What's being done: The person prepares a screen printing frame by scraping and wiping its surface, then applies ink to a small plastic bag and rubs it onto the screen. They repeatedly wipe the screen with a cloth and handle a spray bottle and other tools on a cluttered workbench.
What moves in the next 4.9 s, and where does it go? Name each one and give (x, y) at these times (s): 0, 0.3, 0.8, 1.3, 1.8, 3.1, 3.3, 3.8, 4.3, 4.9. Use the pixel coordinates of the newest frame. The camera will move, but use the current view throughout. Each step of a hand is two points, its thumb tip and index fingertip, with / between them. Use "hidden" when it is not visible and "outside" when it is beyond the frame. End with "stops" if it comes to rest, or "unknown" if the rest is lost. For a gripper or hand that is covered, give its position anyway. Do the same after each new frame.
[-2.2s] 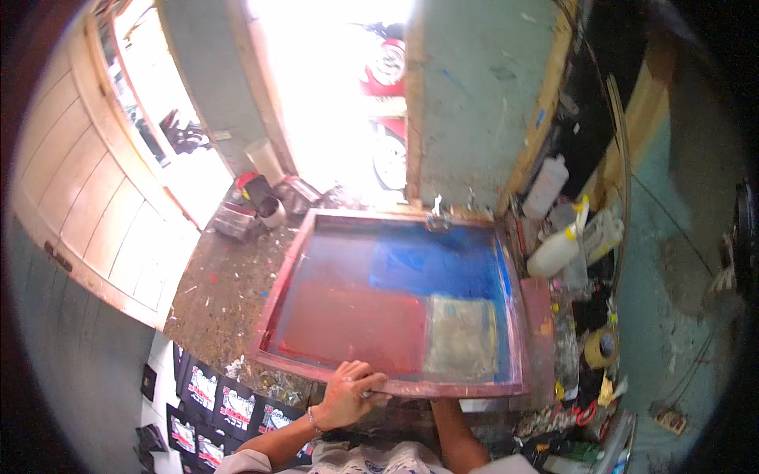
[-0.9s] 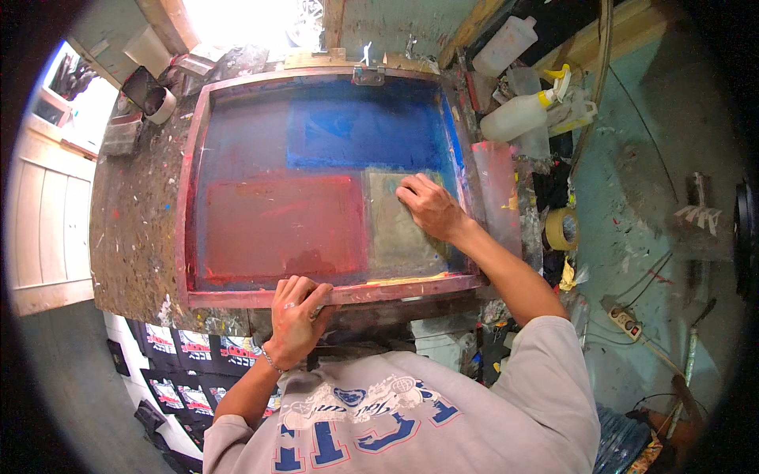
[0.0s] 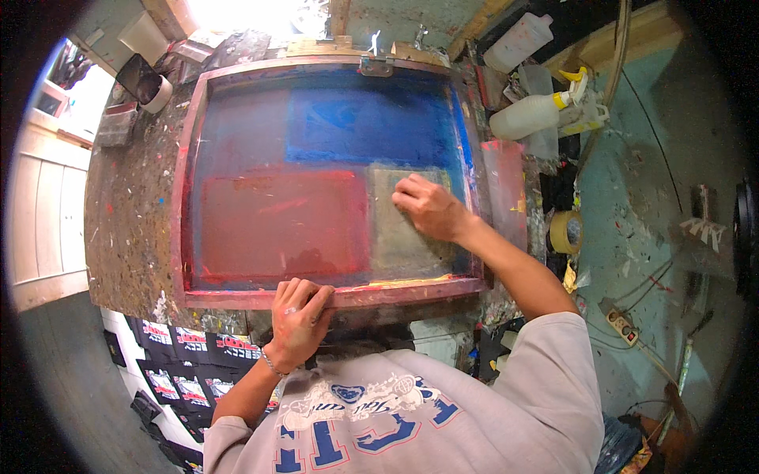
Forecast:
black wiping cloth: (402, 203) (402, 193) (401, 199) (399, 215) (410, 218) (408, 224) (404, 229) (447, 217) (447, 248) (454, 252)
right hand: (404, 203)/(400, 199) (404, 197)/(400, 194) (397, 202)/(394, 194) (398, 216)/(393, 211) (406, 226)/(400, 219) (402, 235)/(398, 226) (401, 243)/(396, 234) (453, 224)/(441, 220) (452, 243)/(443, 237) (455, 255)/(445, 249)

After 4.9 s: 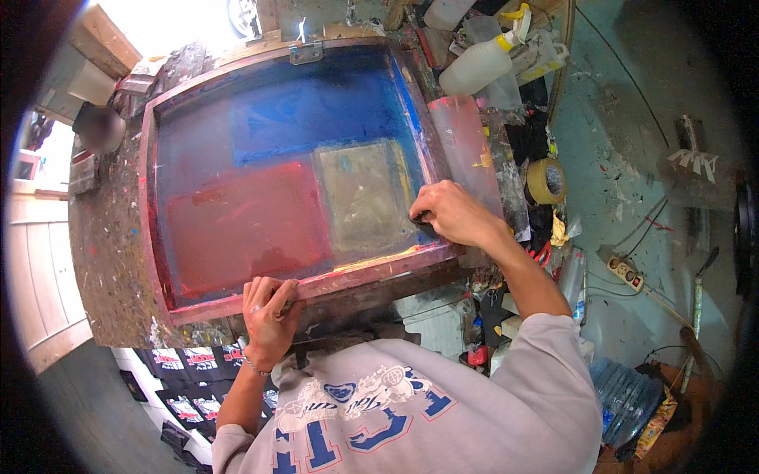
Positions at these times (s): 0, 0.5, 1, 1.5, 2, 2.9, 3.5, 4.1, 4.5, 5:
wooden screen printing frame: (291, 172) (288, 172) (286, 171) (288, 172) (290, 171) (289, 164) (288, 160) (275, 162) (276, 162) (284, 159)
black wiping cloth: (423, 223) (384, 251) (372, 214) (350, 167) (364, 170) (402, 240) (375, 286) (403, 283) (423, 280) (447, 277)
right hand: (425, 225)/(413, 221) (389, 245)/(376, 247) (374, 212)/(359, 215) (360, 182)/(344, 184) (374, 176)/(358, 175) (409, 233)/(391, 234) (386, 293)/(383, 276) (373, 177)/(375, 167) (366, 243)/(367, 231) (453, 282)/(454, 263)

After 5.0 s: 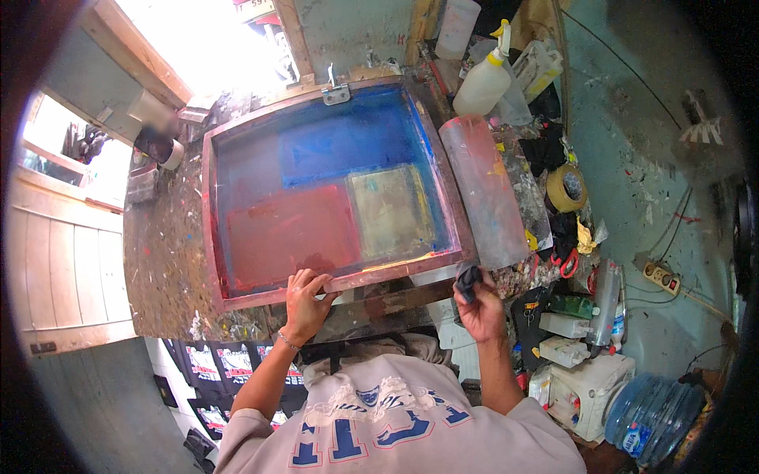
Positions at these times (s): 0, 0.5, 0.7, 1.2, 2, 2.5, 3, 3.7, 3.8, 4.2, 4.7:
wooden screen printing frame: (326, 186) (326, 192) (328, 191) (318, 189) (319, 184) (309, 202) stops
black wiping cloth: (468, 282) (464, 258) (459, 251) (445, 238) (443, 210) (414, 191) (248, 346) (288, 328) (290, 328) (287, 328) (295, 324)
squeegee with yellow-inked blade: (196, 113) (196, 113) (196, 113) (196, 113) (202, 120) (181, 118) (192, 389) (263, 354) (264, 353) (266, 350) (269, 347)
left hand: (338, 295)/(330, 278) (340, 297)/(333, 280) (342, 296)/(334, 279) (293, 237)/(274, 212) (196, 119)/(188, 119) (165, 118)/(164, 120) (196, 407)/(190, 400) (271, 368)/(264, 370) (272, 366)/(264, 368) (277, 363)/(268, 357) (280, 363)/(270, 353)
right hand: (474, 286)/(475, 268) (475, 259)/(470, 242) (472, 252)/(462, 238) (460, 236)/(453, 223) (468, 219)/(454, 212) (438, 191)/(429, 174) (257, 334)/(246, 319) (286, 324)/(293, 322) (287, 323)/(294, 321) (283, 325)/(291, 324) (295, 320)/(293, 323)

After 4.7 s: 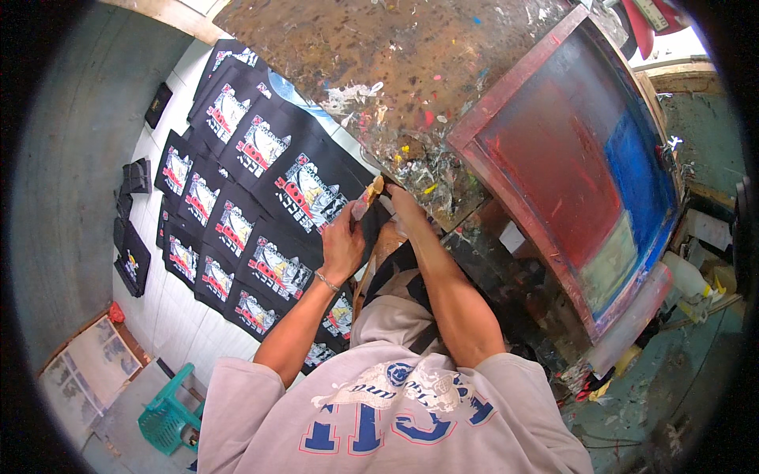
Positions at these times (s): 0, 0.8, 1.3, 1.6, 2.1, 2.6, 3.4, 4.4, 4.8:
black wiping cloth: (385, 188) (379, 192) (376, 190) (379, 184) (396, 167) (405, 159) (384, 163) hidden hidden
squeegee with yellow-inked blade: (368, 198) (360, 196) (354, 187) (334, 186) (320, 198) (328, 208) (318, 219) (441, 143) (511, 157)
left hand: (354, 223)/(356, 202) (345, 214)/(347, 198) (334, 211)/(342, 188) (322, 203)/(326, 185) (315, 213)/(311, 204) (328, 227)/(321, 211) (316, 241)/(310, 222) (376, 110)/(389, 91) (485, 98)/(486, 107)
right hand: (387, 185)/(379, 182) (379, 190)/(371, 177) (379, 195)/(368, 180) (398, 187)/(391, 179) (428, 175)/(423, 168) (427, 142)/(432, 135) (389, 190)/(385, 187) (497, 305)/(495, 288) (515, 306)/(515, 292)

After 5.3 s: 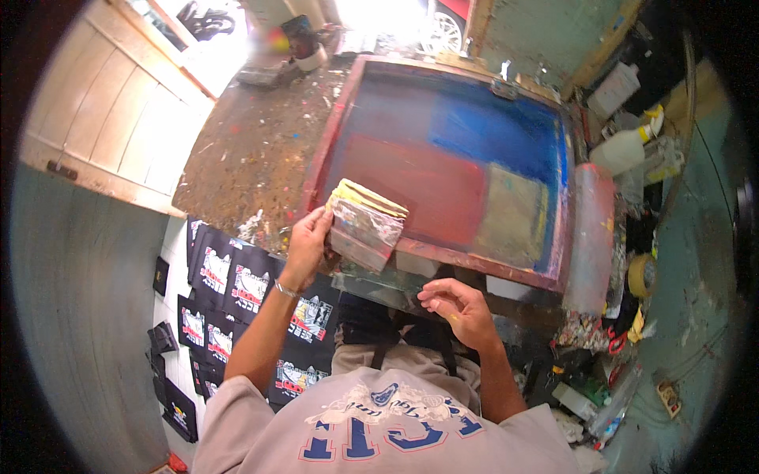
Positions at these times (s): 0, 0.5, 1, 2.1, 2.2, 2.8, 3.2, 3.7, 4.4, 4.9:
squeegee with yellow-inked blade: (365, 225) (383, 243) (388, 237) (392, 231) stops
black wiping cloth: hidden hidden hidden (640, 230) (645, 230) (691, 238) (587, 361) (495, 464) outside outside
left hand: (329, 211)/(342, 210) (351, 226)/(334, 223) (356, 226)/(335, 224) (340, 226)/(330, 214) (344, 228)/(331, 217) (543, 215)/(544, 208) (575, 364)/(589, 357) (529, 373)/(534, 370) (512, 378)/(517, 374) (508, 391)/(514, 386)
right hand: (433, 302)/(425, 289) (451, 293)/(446, 282) (457, 288)/(450, 278) (634, 241)/(639, 237) (643, 241)/(644, 239) (695, 241)/(695, 234) (579, 360)/(591, 349) (495, 462)/(498, 464) outside outside

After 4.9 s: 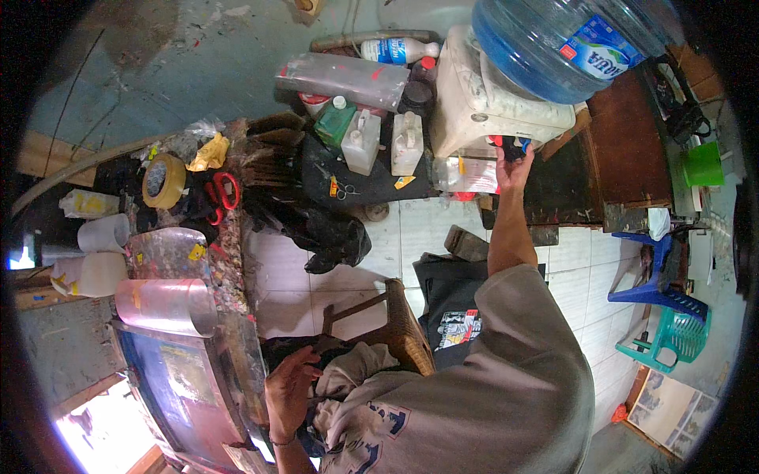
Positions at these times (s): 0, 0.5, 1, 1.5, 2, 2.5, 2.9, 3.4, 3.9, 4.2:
black wiping cloth: (511, 148) (511, 149) (504, 156) (506, 162) (517, 159) (516, 147) (511, 150) (511, 151) (513, 152) (524, 160)
left hand: (309, 368)/(308, 349) (312, 374)/(311, 353) (312, 377)/(311, 357) (314, 374)/(313, 356) (319, 375)/(317, 355) (322, 379)/(319, 358) (324, 383)/(321, 361) stops
right hand: (530, 146)/(520, 139) (533, 147)/(520, 139) (504, 145)/(500, 145) (506, 153)/(500, 154) (523, 149)/(516, 148) (535, 140)/(525, 135) (530, 140)/(521, 136) (528, 141)/(519, 140) (532, 142)/(518, 141) (535, 148)/(523, 143)

